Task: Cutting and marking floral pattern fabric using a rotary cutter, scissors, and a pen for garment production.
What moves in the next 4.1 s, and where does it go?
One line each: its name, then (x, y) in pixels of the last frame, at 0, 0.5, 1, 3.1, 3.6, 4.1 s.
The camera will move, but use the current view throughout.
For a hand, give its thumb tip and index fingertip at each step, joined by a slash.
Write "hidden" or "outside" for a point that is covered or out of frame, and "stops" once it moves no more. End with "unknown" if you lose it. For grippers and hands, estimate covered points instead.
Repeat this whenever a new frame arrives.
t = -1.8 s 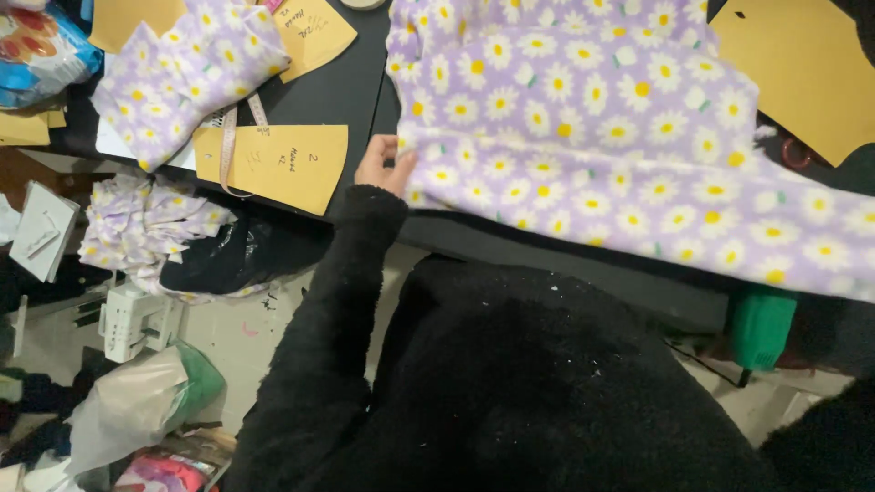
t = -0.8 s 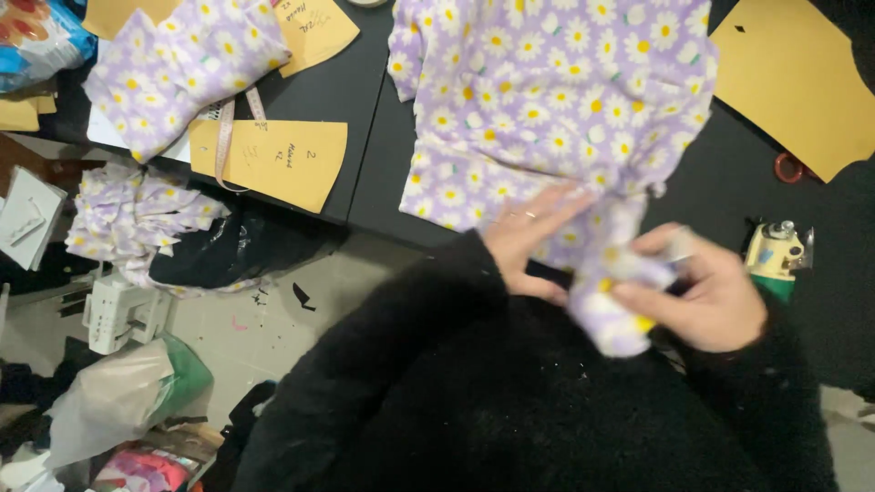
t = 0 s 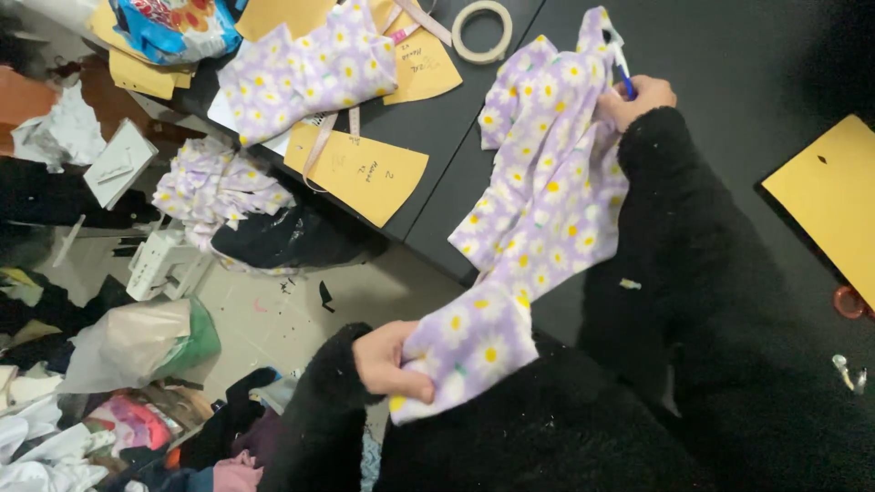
large lilac daisy-print fabric: (547, 205) outside (662, 202) (501, 214) (638, 112) (659, 251)
blue and white pen: (622, 72) hidden hidden hidden hidden (814, 478)
left hand: (432, 394)/(465, 348) outside (412, 105)/(396, 61) (413, 234)/(383, 198) (436, 50)/(446, 1) (387, 298)/(400, 288)

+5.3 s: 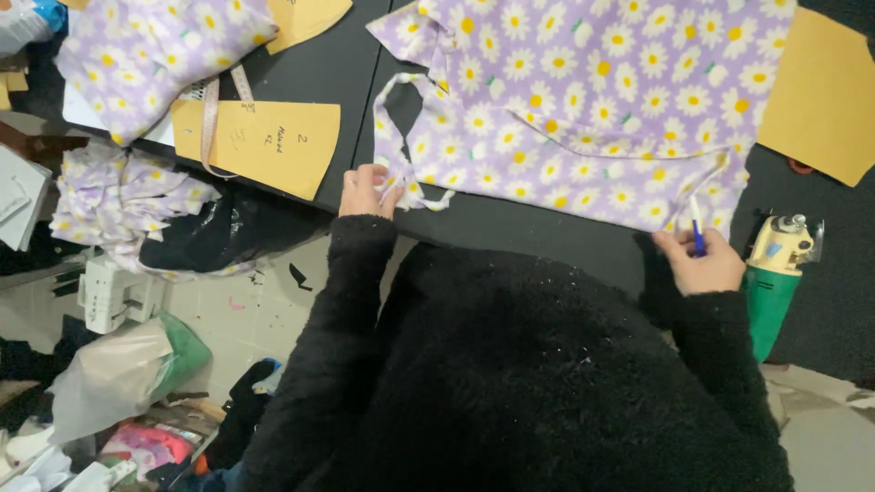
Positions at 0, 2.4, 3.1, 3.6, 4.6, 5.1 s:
large lilac daisy-print fabric: (588, 102) (620, 80) (586, 41) (599, 60) outside (561, 68)
left hand: (400, 192)/(377, 168) (362, 22)/outside (397, 162)/(384, 158) (391, 153)/(383, 147) outside (276, 96)/(264, 52)
right hand: (661, 235)/(680, 241) outside (724, 187)/(730, 175) (866, 143)/(865, 135) unknown

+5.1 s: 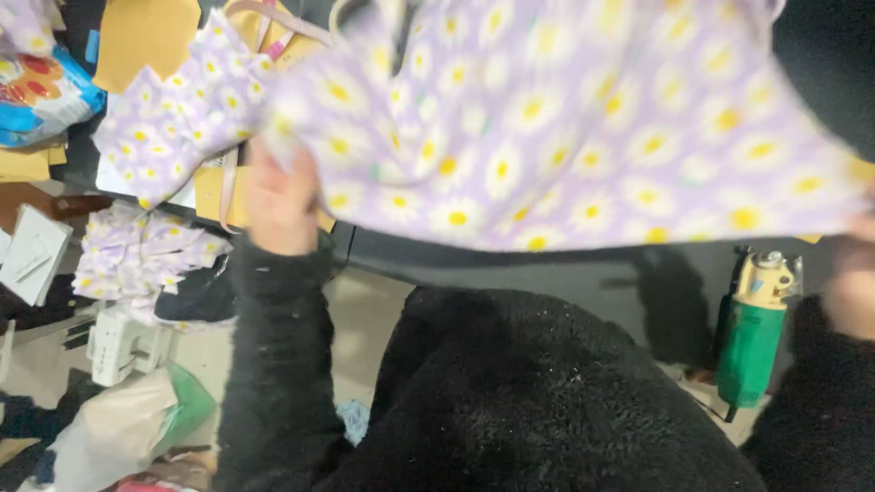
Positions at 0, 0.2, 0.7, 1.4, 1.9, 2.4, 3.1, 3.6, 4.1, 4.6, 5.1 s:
large lilac daisy-print fabric: (561, 123) (557, 158) (549, 187) (541, 193) (535, 188) (552, 175) stops
blue and white pen: hidden (674, 290) (661, 248) (690, 330) (669, 297) (637, 217) hidden hidden hidden (627, 266) (603, 272)
large yellow bodice pattern piece: (859, 175) (859, 175) (859, 175) (859, 175) (859, 175) (859, 175) hidden hidden (691, 350) (460, 340) (443, 297)
left hand: (307, 152)/(296, 113) (370, 230)/(367, 210) (399, 255)/(382, 237) (379, 255)/(366, 242) (384, 262)/(360, 248) (405, 215)/(392, 207) (468, 222)/(454, 204) (473, 205)/(471, 201) (513, 264)/(507, 225) (446, 265)/(453, 256) (418, 265)/(412, 250)
right hand: (821, 222)/(818, 206) (684, 292)/(674, 282) (639, 264)/(656, 261) (660, 336)/(670, 332) (642, 311)/(659, 315) (638, 239)/(648, 223) unknown

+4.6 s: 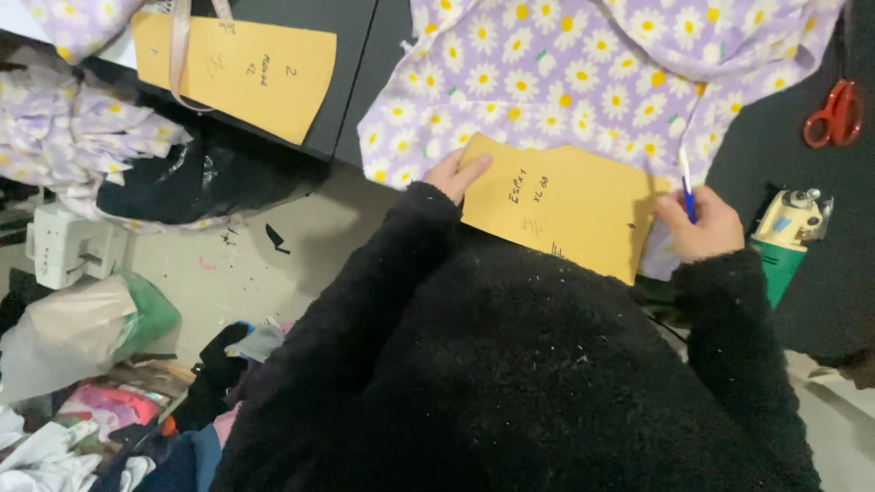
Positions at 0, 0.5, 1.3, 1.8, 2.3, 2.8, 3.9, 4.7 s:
large lilac daisy-print fabric: (588, 82) (588, 82) (588, 82) (602, 63) (597, 54) (604, 41) (582, 30) (580, 19)
blue and white pen: (686, 187) (655, 192) (633, 199) (680, 87) (667, 112) (732, 94) (619, 163) (628, 173)
large yellow bodice pattern piece: (561, 205) (523, 167) (526, 152) (512, 127) (512, 127) (512, 127) (489, 134) (508, 136)
left hand: (484, 158)/(489, 153) (446, 158)/(440, 141) (437, 142)/(423, 137) (416, 84)/(399, 72) (411, 73)/(398, 65) (391, 76)/(373, 42) (380, 127)/(360, 116) (363, 145)/(359, 107)
right hand: (660, 205)/(668, 205) (616, 213)/(639, 203) (605, 218)/(625, 211) (654, 121)/(677, 105) (645, 138)/(667, 133) (687, 112)/(701, 111) (590, 181)/(616, 163) (600, 190)/(621, 177)

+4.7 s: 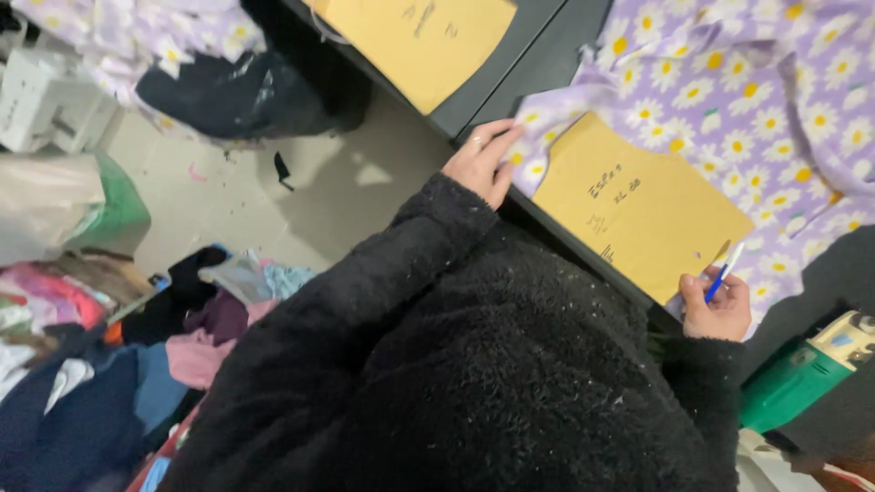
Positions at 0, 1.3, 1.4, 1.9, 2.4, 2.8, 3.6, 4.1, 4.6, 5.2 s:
large lilac daisy-print fabric: (731, 109) (720, 82) (720, 82) (720, 82) (720, 82) (720, 82) (720, 82) (720, 82) (711, 102) (728, 107)
blue and white pen: (723, 273) (560, 129) (549, 126) (560, 82) (614, 66) (647, 120) (726, 186) (823, 313) (753, 239) (773, 269)
large yellow bodice pattern piece: (640, 205) (712, 260) stops
left hand: (503, 166)/(519, 129) (565, 207)/(578, 167) (563, 212)/(577, 173) (561, 209)/(582, 174) (572, 224)/(580, 181) (563, 201)/(586, 143) (625, 243)/(657, 191) (640, 253)/(683, 218) (629, 277)/(675, 245) (648, 294)/(716, 266)
right hand: (689, 278)/(713, 273) (559, 143)/(560, 131) (544, 134)/(540, 129) (550, 93)/(552, 81) (590, 76)/(591, 68) (619, 119)/(619, 110) (705, 177)/(709, 170) (814, 294)/(795, 292) (733, 227)/(743, 232) (766, 270)/(753, 269)

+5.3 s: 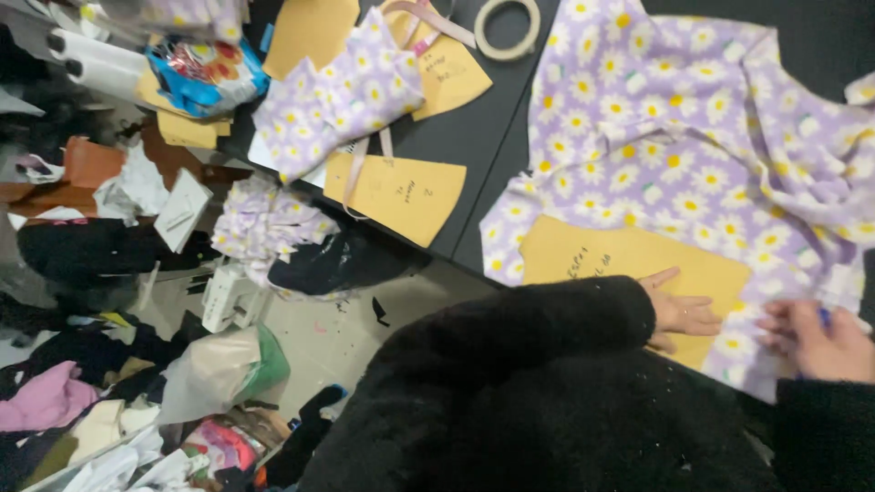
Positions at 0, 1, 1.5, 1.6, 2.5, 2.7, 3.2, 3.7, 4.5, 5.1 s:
large lilac daisy-print fabric: (684, 171) (709, 196) stops
blue and white pen: (824, 314) (788, 301) (692, 283) (707, 281) (730, 295) (753, 296) (752, 302) (863, 422) (731, 378) (725, 374)
yellow sleeve pattern piece: (398, 195) (557, 175) (519, 161) (508, 170) (492, 229) stops
pink measuring tape: (355, 174) (540, 107) (654, 282) (645, 288) (561, 225) (561, 225) (549, 207) (687, 206) (570, 254) (578, 253)
small folded daisy-print fabric piece: (366, 79) (366, 79) (366, 79) (366, 79) (421, 51) (325, 78) (407, 185) stops
left hand: (659, 345)/(709, 317) (542, 123)/(535, 97) (628, 290)/(646, 294) (611, 294)/(626, 298) (403, 88)/(399, 47) (298, 87)/(292, 42) (405, 52)/(362, 37) (523, 101)/(525, 94) (670, 355)/(667, 341) (651, 354)/(680, 363)
right hand: (799, 308)/(791, 309) (764, 296)/(755, 299) (694, 284)/(696, 289) (711, 280)/(714, 295) (701, 306)/(724, 287) (729, 311)/(763, 293) (731, 314)/(731, 308) (829, 409)/(807, 403) (707, 377)/(714, 378) (703, 369)/(715, 371)

